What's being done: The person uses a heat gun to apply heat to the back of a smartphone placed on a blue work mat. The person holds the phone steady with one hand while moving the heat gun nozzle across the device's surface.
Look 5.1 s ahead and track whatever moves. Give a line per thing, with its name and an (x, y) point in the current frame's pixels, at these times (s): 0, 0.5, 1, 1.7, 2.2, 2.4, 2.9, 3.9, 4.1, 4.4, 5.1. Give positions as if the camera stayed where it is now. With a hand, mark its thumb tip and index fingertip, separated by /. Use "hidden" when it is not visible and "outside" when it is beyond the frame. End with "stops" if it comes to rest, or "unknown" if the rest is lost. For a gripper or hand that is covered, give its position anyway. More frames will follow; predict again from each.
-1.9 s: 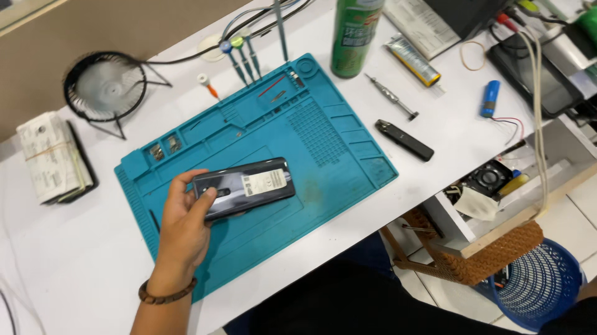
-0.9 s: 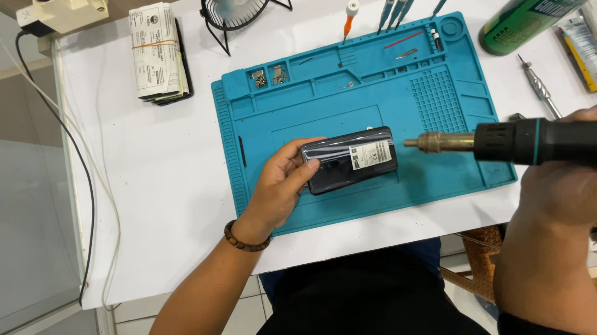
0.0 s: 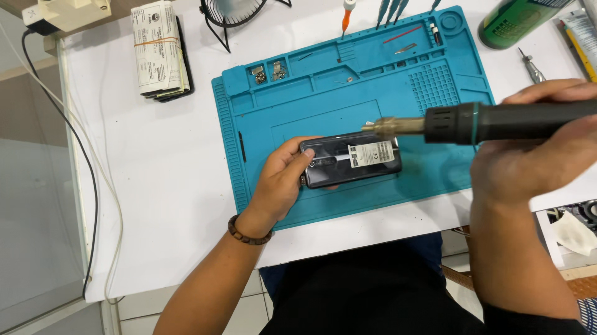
dark smartphone with white label: (351, 159) (347, 147) (354, 148) stops
black and teal heat gun: (494, 123) (511, 121) (509, 132) (501, 122) (496, 131) (509, 117) (498, 132) (487, 127) stops
left hand: (312, 150)/(326, 141) (307, 142)/(322, 132) (315, 146)/(315, 132) (332, 181)/(313, 136) (324, 168)/(310, 117) (302, 115)/(302, 94) (295, 109)/(298, 105) (305, 112)/(300, 107) (305, 112)/(300, 94) (308, 114)/(297, 81) (312, 115)/(297, 82)
right hand: (596, 122)/(546, 105) outside/(556, 106) outside/(564, 106) (592, 84)/(553, 99) (580, 90)/(561, 72) outside/(555, 102) (578, 93)/(536, 103) (575, 101)/(553, 95) (578, 104)/(550, 99) (589, 102)/(554, 97) (584, 100)/(556, 89)

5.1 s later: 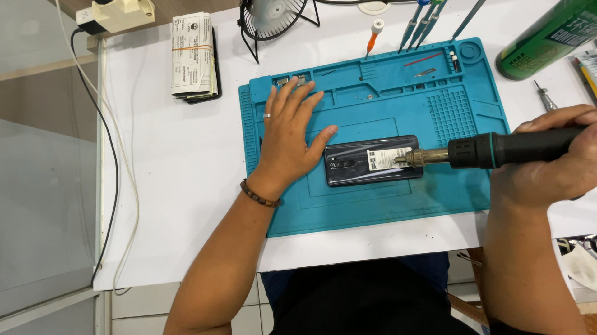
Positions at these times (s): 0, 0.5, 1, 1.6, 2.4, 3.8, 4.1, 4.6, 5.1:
dark smartphone with white label: (373, 161) (373, 161) (373, 161) (375, 161) (389, 161) (395, 160) stops
black and teal heat gun: (506, 149) (506, 149) (488, 145) (505, 135) (512, 124) (544, 198) (542, 165) (521, 182) (562, 161)
left hand: (334, 126)/(323, 94) (330, 125)/(321, 103) (327, 126)/(322, 109) (346, 193)/(346, 133) (361, 189)/(363, 131) (354, 152)/(354, 127) (352, 147)/(352, 129) (354, 149)/(352, 130) (356, 151)/(353, 132)
right hand: outside/(571, 119) outside/(570, 119) (542, 121)/(526, 116) outside/(564, 112) outside/(575, 91) outside/(567, 190) outside (570, 175)/(564, 157) outside

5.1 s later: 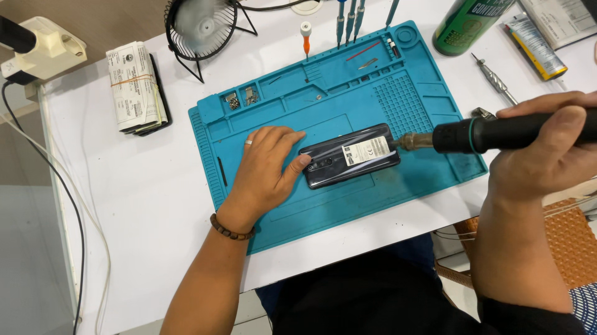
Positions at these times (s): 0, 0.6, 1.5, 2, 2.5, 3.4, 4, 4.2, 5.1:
black and teal heat gun: (499, 133) (457, 150) (444, 146) (451, 150) (496, 139) (451, 149) (475, 125) (449, 129) (474, 124)
right hand: (575, 108)/(567, 94) (488, 129)/(481, 120) (472, 129)/(466, 120) (479, 128)/(476, 123) (574, 112)/(518, 128) (477, 124)/(475, 118) (528, 103)/(511, 102) (479, 112)/(483, 103) (530, 108)/(510, 105)

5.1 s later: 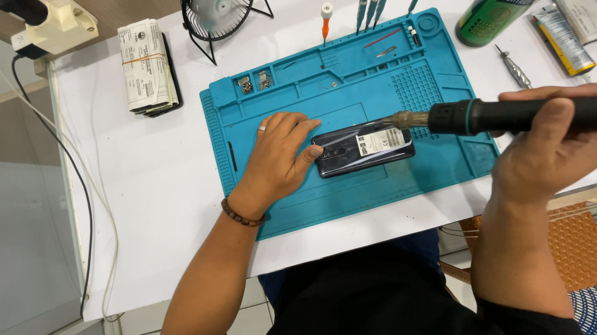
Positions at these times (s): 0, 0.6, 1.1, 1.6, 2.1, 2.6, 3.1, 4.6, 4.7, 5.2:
black and teal heat gun: (499, 116) (464, 137) (497, 139) (515, 130) (513, 117) (498, 97) (477, 100) (455, 126) (458, 128) (468, 128)
right hand: (563, 100)/(539, 98) (495, 112)/(490, 109) (566, 108)/(536, 120) outside/(544, 123) (594, 89)/(534, 102) (560, 66)/(535, 71) (516, 68)/(514, 77) (482, 101)/(477, 98) (485, 103)/(481, 102) (498, 101)/(495, 100)

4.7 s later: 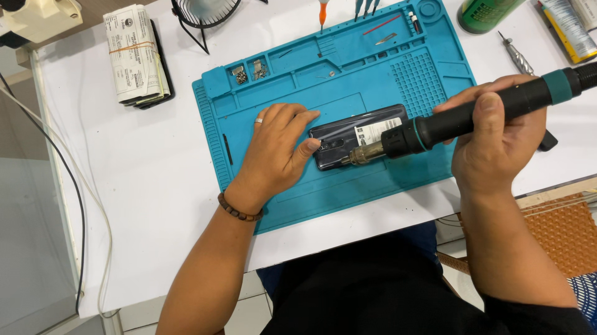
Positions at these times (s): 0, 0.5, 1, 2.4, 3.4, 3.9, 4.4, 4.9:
black and teal heat gun: (462, 119) (472, 119) (483, 117) (517, 118) (503, 93) (473, 96) (451, 107) (476, 119)
right hand: (490, 93)/(486, 92) (504, 91)/(500, 90) (513, 94)/(513, 89) (591, 85)/(558, 91) (568, 55)/(543, 64) (505, 74)/(502, 72) (477, 89)/(475, 81) (508, 89)/(506, 88)

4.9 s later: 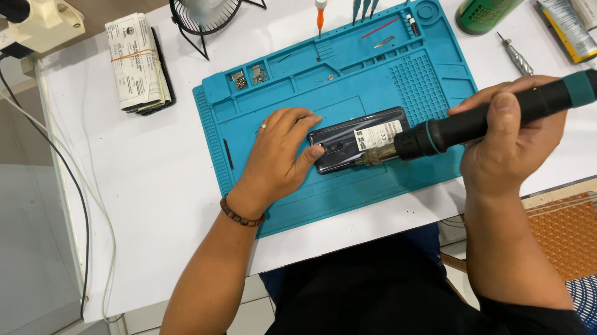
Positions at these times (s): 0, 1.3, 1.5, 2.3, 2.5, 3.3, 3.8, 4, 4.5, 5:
black and teal heat gun: (474, 123) (517, 121) (524, 107) (460, 106) (458, 115) (515, 117) (499, 94) (475, 99) (455, 125) (496, 120)
left hand: (320, 149)/(321, 120) (335, 162)/(319, 117) (335, 162)/(320, 117) (322, 152)/(322, 115) (323, 152)/(321, 115) (323, 152)/(321, 115) stops
right hand: (505, 92)/(503, 92) (594, 85)/(540, 103) outside/(543, 93) (489, 89)/(485, 80) (485, 93)/(481, 87) (591, 80)/(552, 88) (553, 65)/(545, 70) (513, 77)/(514, 74) (482, 100)/(480, 97) (566, 82)/(522, 99)

